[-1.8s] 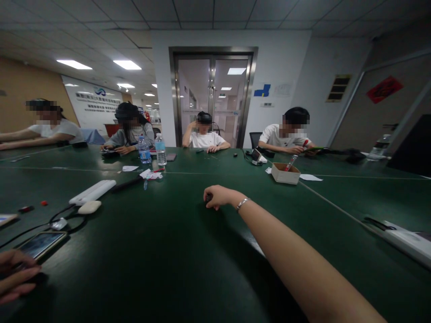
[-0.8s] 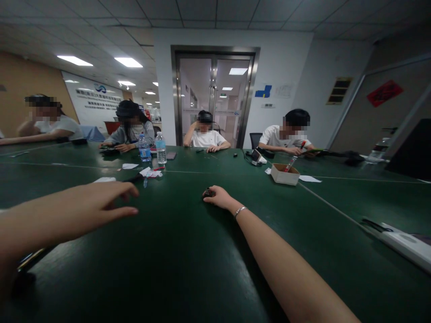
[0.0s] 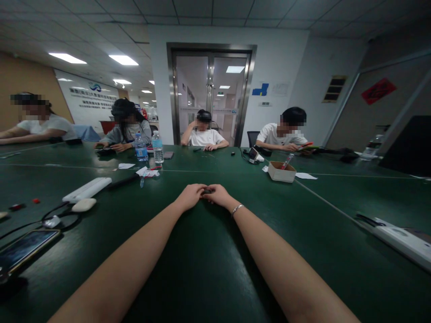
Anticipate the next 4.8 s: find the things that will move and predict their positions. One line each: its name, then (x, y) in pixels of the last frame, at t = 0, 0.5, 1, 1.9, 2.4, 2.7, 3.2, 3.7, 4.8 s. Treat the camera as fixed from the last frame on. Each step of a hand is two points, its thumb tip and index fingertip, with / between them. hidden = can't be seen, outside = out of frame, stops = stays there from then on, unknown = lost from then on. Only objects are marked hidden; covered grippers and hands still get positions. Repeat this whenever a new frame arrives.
right hand: (203, 197)/(203, 194) (209, 191)/(206, 187) (209, 190)/(206, 184) (209, 187)/(209, 183) stops

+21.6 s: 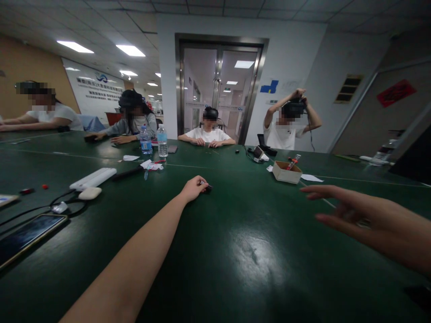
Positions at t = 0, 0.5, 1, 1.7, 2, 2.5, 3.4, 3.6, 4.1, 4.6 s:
right hand: (322, 219)/(313, 195) (213, 183)/(211, 185) stops

